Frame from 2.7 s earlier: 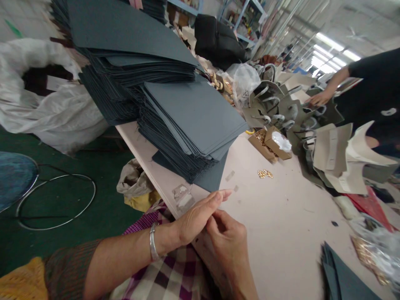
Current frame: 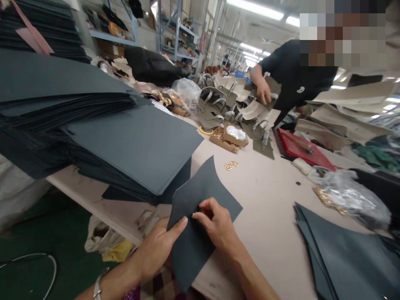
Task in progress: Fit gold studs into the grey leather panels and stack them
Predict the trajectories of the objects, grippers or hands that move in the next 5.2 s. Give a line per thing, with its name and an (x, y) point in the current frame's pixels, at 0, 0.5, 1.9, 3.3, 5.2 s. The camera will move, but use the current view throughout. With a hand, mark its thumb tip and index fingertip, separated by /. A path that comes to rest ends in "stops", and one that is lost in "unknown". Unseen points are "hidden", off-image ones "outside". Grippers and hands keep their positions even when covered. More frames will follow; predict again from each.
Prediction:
grey leather panel: (200, 218) (204, 215) (204, 216) (230, 212) (224, 221)
gold stud: (193, 217) (198, 210) hidden hidden (204, 214)
left hand: (188, 216)/(194, 217) (189, 206)/(191, 205) (191, 208)/(197, 203) (188, 233)/(206, 220) unknown
right hand: (195, 214)/(200, 211) (198, 208)/(204, 203) (198, 209)/(204, 210) (260, 156)/(260, 161) (212, 212)/(212, 204)

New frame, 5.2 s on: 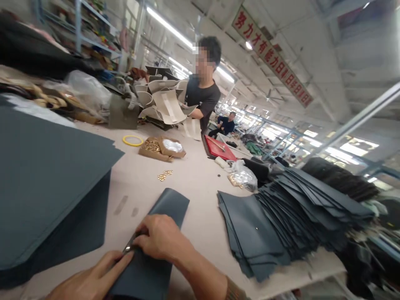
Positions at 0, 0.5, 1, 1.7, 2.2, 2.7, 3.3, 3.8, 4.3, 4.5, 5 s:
grey leather panel: (156, 242) (201, 231) (239, 222) stops
grey leather panel: (44, 179) (44, 179) (44, 179) (44, 179) (44, 179) (60, 249) (135, 275) (128, 276) (130, 270) (128, 273) (127, 276)
gold stud: hidden hidden (140, 288) outside hidden hidden (142, 257) (134, 265) (141, 262) (136, 283) (139, 288)

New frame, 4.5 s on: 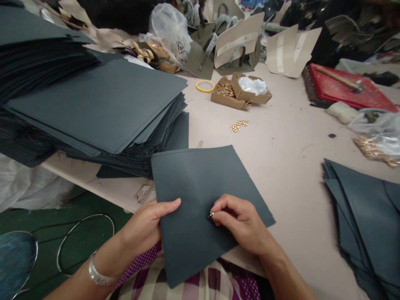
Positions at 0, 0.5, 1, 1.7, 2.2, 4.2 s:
grey leather panel: (205, 207) (202, 209) (204, 207) (204, 207) (202, 207) (227, 196)
gold stud: (212, 214) (214, 220) (227, 203) (202, 208) (197, 206) hidden
left hand: (184, 201)/(190, 203) (182, 204)/(187, 202) (180, 201)/(189, 203) (182, 206)/(193, 207) (180, 206)/(191, 201) (191, 216)/(203, 192)
right hand: (214, 212)/(213, 217) (221, 221)/(216, 226) (229, 202)/(228, 209) (203, 208)/(204, 213) (198, 204)/(203, 199) (255, 146)/(256, 142)

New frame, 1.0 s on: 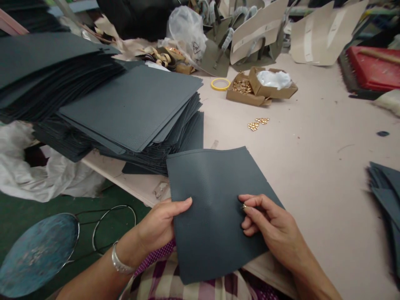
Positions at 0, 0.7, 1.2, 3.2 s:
grey leather panel: (219, 208) (218, 209) (216, 208) (242, 200)
gold stud: (244, 206) (217, 209) (212, 207) hidden
left hand: (195, 200)/(204, 203) (197, 205)/(208, 207) (195, 206)/(205, 201) (205, 216)/(218, 193)
right hand: (247, 206)/(245, 212) (218, 209)/(219, 214) (213, 204)/(218, 200) (277, 145)/(279, 141)

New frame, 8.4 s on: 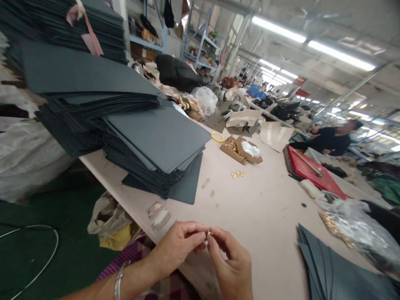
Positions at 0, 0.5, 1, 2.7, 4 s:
grey leather panel: (159, 133) (159, 133) (159, 133) (159, 133) (200, 220)
gold stud: (209, 233) (201, 229) (200, 230) (166, 202) hidden
left hand: (209, 234)/(214, 234) (201, 229)/(206, 234) (199, 232)/(204, 235) (165, 213)/(166, 214) (193, 224)/(193, 218)
right hand: (211, 240)/(207, 233) (206, 236)/(200, 228) (203, 238)/(198, 229) (170, 199)/(165, 198) (217, 283)/(209, 291)

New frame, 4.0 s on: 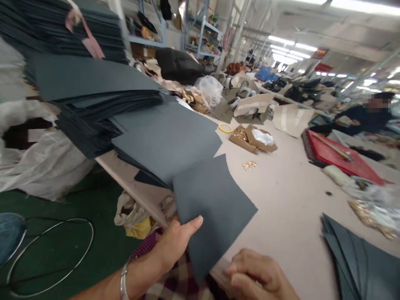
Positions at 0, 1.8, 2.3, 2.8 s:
grey leather panel: (211, 212) (246, 221) (244, 222) (241, 222)
left hand: (204, 216)/(204, 210) (204, 239)/(223, 218) unknown
right hand: (232, 274)/(224, 281) (265, 171)/(262, 170) unknown

